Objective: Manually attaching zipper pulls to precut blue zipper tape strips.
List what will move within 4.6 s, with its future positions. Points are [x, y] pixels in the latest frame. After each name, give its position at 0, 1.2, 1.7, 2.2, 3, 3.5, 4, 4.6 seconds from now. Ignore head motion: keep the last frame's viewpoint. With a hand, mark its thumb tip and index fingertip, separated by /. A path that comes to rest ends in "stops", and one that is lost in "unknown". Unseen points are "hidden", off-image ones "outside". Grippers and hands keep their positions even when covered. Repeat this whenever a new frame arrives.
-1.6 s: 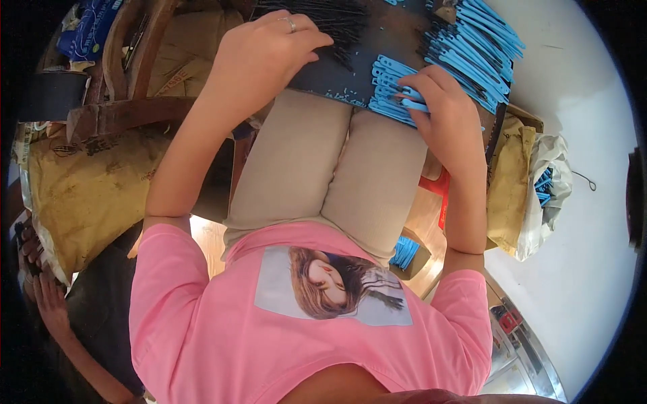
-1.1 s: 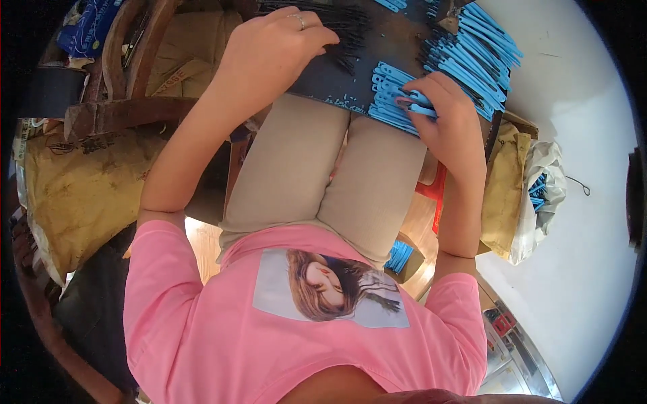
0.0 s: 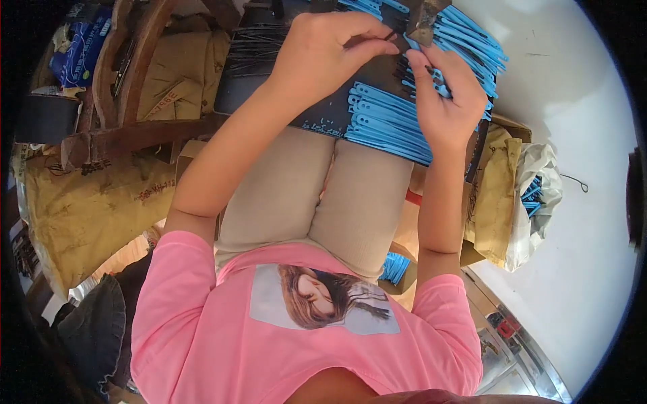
bunch of blue and black plastic strips: [440, 83] [471, 133] [399, 146] [394, 141] [418, 117] [432, 89] [437, 75] [444, 75]
thin black plastic stick: [391, 36] [462, 102] hidden hidden hidden hidden hidden hidden
thin black plastic stick: hidden hidden hidden hidden hidden [374, 31] [394, 33] [401, 31]
blue plastic strip: [416, 48] [472, 104] hidden hidden hidden hidden hidden hidden
blue plastic strip: hidden hidden hidden hidden [387, 106] [405, 57] [410, 40] [415, 43]
left hand: [384, 46]/[381, 36] [336, 100]/[339, 87] [300, 81]/[314, 69] [306, 84]/[318, 75] [361, 43]/[361, 23] [363, 40]/[368, 24] [382, 40]/[384, 26] [391, 37]/[388, 26]
right hand: [411, 55]/[421, 46] [447, 92]/[438, 100] [383, 151]/[384, 127] [390, 144]/[382, 123] [390, 119]/[401, 99] [397, 70]/[405, 51] [405, 50]/[415, 42] [408, 52]/[422, 43]

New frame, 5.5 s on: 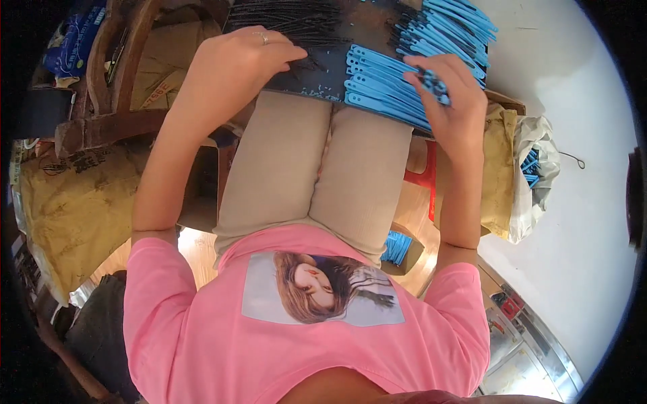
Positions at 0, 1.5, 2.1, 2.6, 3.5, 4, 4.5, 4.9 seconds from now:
bunch of blue and black plastic strips: [435, 86] [417, 66] [443, 77] [464, 97] [427, 104] [424, 107] [412, 105] [412, 106]
thin black plastic stick: [311, 60] outside outside [328, 41] [366, 90] [317, 32] [312, 22] [317, 20]
blue plastic strip: hidden [393, 29] [422, 33] [446, 63] [405, 71] [407, 79] [396, 78] [395, 81]
left hand: [283, 63]/[298, 51] outside outside [343, 49]/[347, 45] [346, 108]/[348, 96] [311, 45]/[314, 38] [309, 27]/[309, 21] [315, 28]/[314, 20]
right hand: [431, 69]/[428, 60] [405, 63]/[394, 24] [405, 53]/[419, 35] [417, 71]/[427, 66] [385, 91]/[394, 80] [389, 89]/[393, 82] [376, 90]/[384, 81] [375, 91]/[384, 82]

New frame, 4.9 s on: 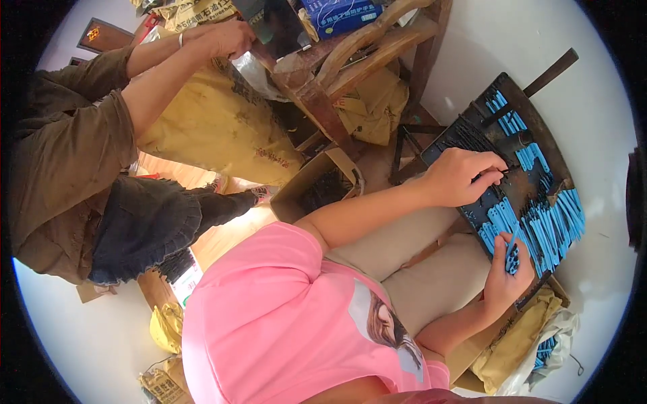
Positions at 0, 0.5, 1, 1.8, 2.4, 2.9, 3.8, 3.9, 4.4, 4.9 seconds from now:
bunch of blue and black plastic strips: [512, 261] [509, 259] [506, 256] [506, 255] [505, 257] [512, 269] [515, 272] [517, 274] [525, 256] [538, 224]
thin black plastic stick: [500, 172] [505, 173] [507, 174] [509, 175] [509, 176] [506, 175] [504, 180] [503, 180] [530, 169] [533, 180]
blue plastic strip: [513, 239] [510, 237] [507, 233] [506, 231] [506, 233] [513, 245] [519, 246] [522, 248] [527, 226] [536, 195]
left hand: [497, 176]/[499, 169] [498, 180]/[499, 172] [498, 181]/[500, 173] [499, 183]/[500, 175] [498, 182]/[500, 175] [494, 178]/[499, 172] [491, 181]/[497, 174] [491, 181]/[497, 175] [523, 178]/[524, 173] [526, 183]/[529, 180]
right hand: [499, 238]/[507, 236] [496, 237]/[503, 234] [494, 235]/[502, 232] [494, 236]/[501, 233] [492, 237]/[501, 235] [496, 246]/[509, 239] [506, 249]/[516, 238] [508, 250]/[518, 241] [517, 238]/[530, 225] [529, 210]/[539, 200]

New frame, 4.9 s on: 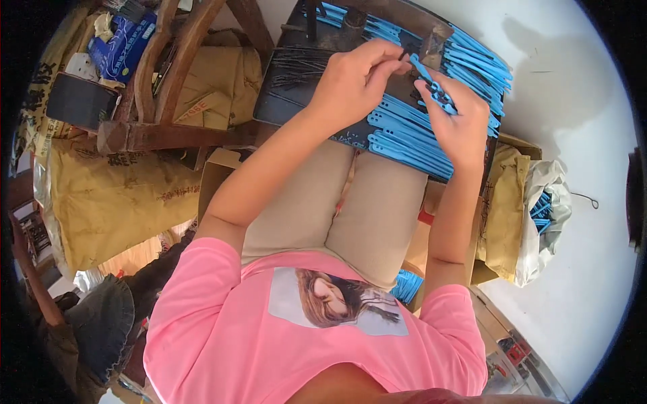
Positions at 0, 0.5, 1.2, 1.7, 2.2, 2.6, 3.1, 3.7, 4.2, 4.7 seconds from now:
bunch of blue and black plastic strips: [443, 99] [449, 98] [447, 98] [468, 125] [488, 143] [519, 173] [417, 111] [447, 116] [444, 100] [449, 100]
thin black plastic stick: [403, 56] [411, 57] [412, 57] [438, 88] [472, 105] hidden hidden hidden hidden hidden
thin black plastic stick: hidden hidden hidden hidden hidden hidden [326, 123] [397, 45] [405, 52] [412, 51]
blue plastic strip: [421, 69] [430, 71] [431, 73] [457, 94] [488, 112] hidden hidden hidden hidden hidden
blue plastic strip: hidden hidden hidden hidden hidden hidden hidden [422, 82] [422, 63] [428, 62]
left hand: [396, 64]/[399, 58] [402, 65]/[407, 60] [402, 65]/[405, 58] [412, 112]/[426, 94] [397, 146]/[425, 137] [323, 112]/[348, 104] [308, 111]/[324, 105] [386, 57]/[387, 50] [397, 61]/[402, 53] [401, 59]/[408, 50]
right hand: [421, 89]/[428, 73] [425, 84]/[437, 71] [424, 84]/[432, 71] [430, 96]/[439, 92] [461, 103]/[466, 111] [516, 135]/[510, 130] [408, 114]/[407, 94] [423, 98]/[428, 84] [421, 79]/[431, 67] [428, 81]/[438, 69]

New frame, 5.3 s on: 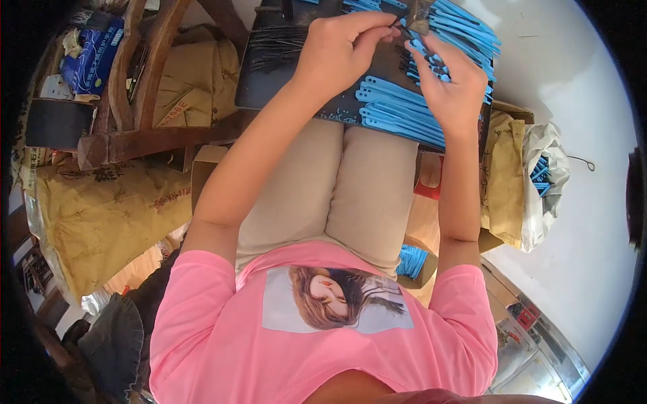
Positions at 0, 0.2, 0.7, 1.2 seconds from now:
bunch of blue and black plastic strips: [438, 67] [438, 69] [480, 91] [411, 92]
thin black plastic stick: [395, 23] [394, 25] [443, 81] hidden
blue plastic strip: [413, 40] [413, 39] [470, 56] hidden
left hand: [386, 30]/[391, 19] [385, 33]/[390, 21] [395, 91]/[405, 86] [307, 81]/[324, 72]
right hand: [415, 53]/[425, 38] [412, 52]/[424, 38] [444, 54]/[450, 57] [407, 90]/[400, 74]

